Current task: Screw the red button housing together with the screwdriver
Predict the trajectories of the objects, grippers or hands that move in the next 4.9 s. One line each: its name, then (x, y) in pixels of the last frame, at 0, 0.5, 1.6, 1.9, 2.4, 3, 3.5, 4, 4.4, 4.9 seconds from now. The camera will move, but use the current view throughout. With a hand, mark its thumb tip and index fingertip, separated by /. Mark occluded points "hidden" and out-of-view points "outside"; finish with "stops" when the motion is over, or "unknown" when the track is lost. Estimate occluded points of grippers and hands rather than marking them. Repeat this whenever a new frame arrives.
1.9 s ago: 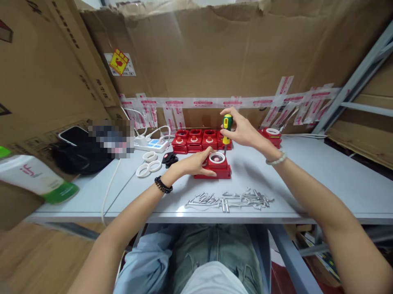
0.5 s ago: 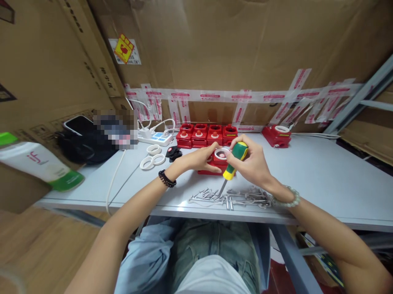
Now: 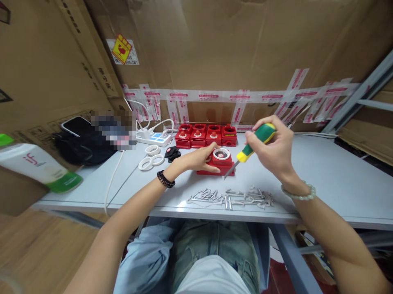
green and yellow screwdriver: (252, 146) (261, 136) (256, 138) (244, 142) (252, 138) (240, 137) stops
right hand: (246, 133)/(255, 132) (257, 125)/(266, 124) (252, 128)/(260, 127) (238, 132)/(243, 131) (248, 127)/(252, 126) (231, 131)/(233, 123) (234, 130)/(238, 118) (237, 129)/(231, 119) (237, 132)/(234, 115) (237, 134)/(235, 121)

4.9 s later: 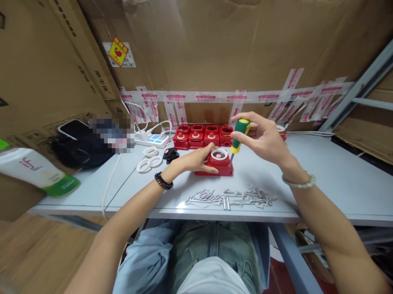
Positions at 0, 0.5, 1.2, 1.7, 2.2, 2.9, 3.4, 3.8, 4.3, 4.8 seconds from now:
green and yellow screwdriver: (238, 138) (237, 137) (239, 136) (238, 136) (237, 137) (221, 155) (216, 159) (234, 136) (232, 133) (226, 133)
red button housing with white ring: (215, 164) (215, 164) (215, 164) (215, 164) (215, 164) (215, 164) (215, 164) (219, 165) (225, 167) (225, 167)
left hand: (218, 173)/(218, 155) (218, 173)/(218, 154) (218, 174)/(219, 152) (219, 173)/(220, 153) (218, 174)/(220, 151) (209, 172)/(208, 155) (209, 173)/(207, 157) (214, 175)/(213, 157) (220, 178)/(216, 162) (220, 178)/(216, 161)
right hand: (233, 134)/(230, 121) (231, 131)/(233, 120) (230, 137)/(234, 124) (228, 136)/(237, 123) (228, 141)/(233, 125) (212, 157)/(219, 140) (206, 163)/(212, 146) (224, 133)/(241, 116) (226, 128)/(237, 118) (219, 131)/(228, 120)

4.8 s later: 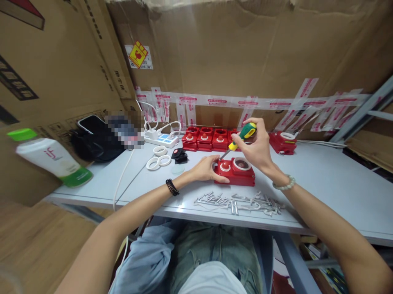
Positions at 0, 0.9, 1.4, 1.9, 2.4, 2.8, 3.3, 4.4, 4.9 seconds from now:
green and yellow screwdriver: (240, 138) (223, 134) (226, 135) (225, 135) (227, 137) (228, 136) (228, 135) (226, 136) (223, 136)
right hand: (233, 136)/(243, 125) (218, 129)/(214, 121) (217, 128)/(220, 120) (219, 133)/(219, 120) (220, 134)/(220, 128) (223, 128)/(229, 124) (224, 134)/(221, 125) (219, 127)/(225, 126) (217, 134)/(224, 129)

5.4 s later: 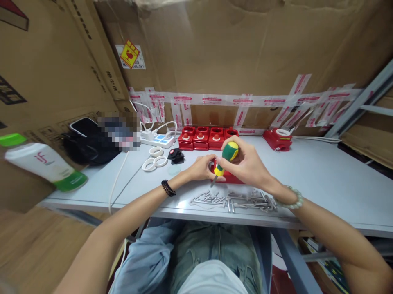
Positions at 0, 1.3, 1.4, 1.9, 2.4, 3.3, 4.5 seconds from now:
green and yellow screwdriver: (225, 159) (241, 141) (240, 141) (234, 143) (222, 144) (226, 142) (224, 141)
left hand: (225, 180)/(220, 166) (226, 180)/(221, 164) (226, 180)/(221, 164) (226, 181)/(222, 163) (226, 180)/(222, 162) (228, 156)/(218, 139) (225, 154)/(215, 137)
right hand: (219, 159)/(225, 151) (233, 137)/(244, 133) (232, 138)/(243, 133) (227, 142)/(234, 136) (217, 143)/(210, 128) (217, 135)/(219, 130) (216, 140)/(216, 131)

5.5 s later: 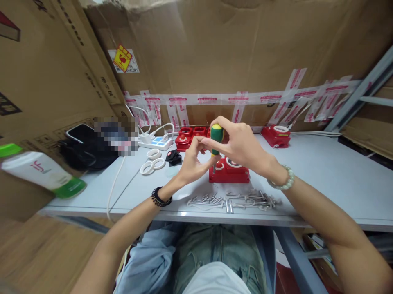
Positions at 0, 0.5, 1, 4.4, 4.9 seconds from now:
green and yellow screwdriver: (216, 140) (215, 145) (217, 151) (261, 154) (250, 159)
left hand: (221, 158)/(210, 145) (223, 179)/(223, 160) (223, 180)/(225, 159) unknown
right hand: (206, 141)/(210, 132) (209, 146)/(211, 135) (213, 154)/(208, 145) (244, 158)/(245, 153) (239, 172)/(233, 153)

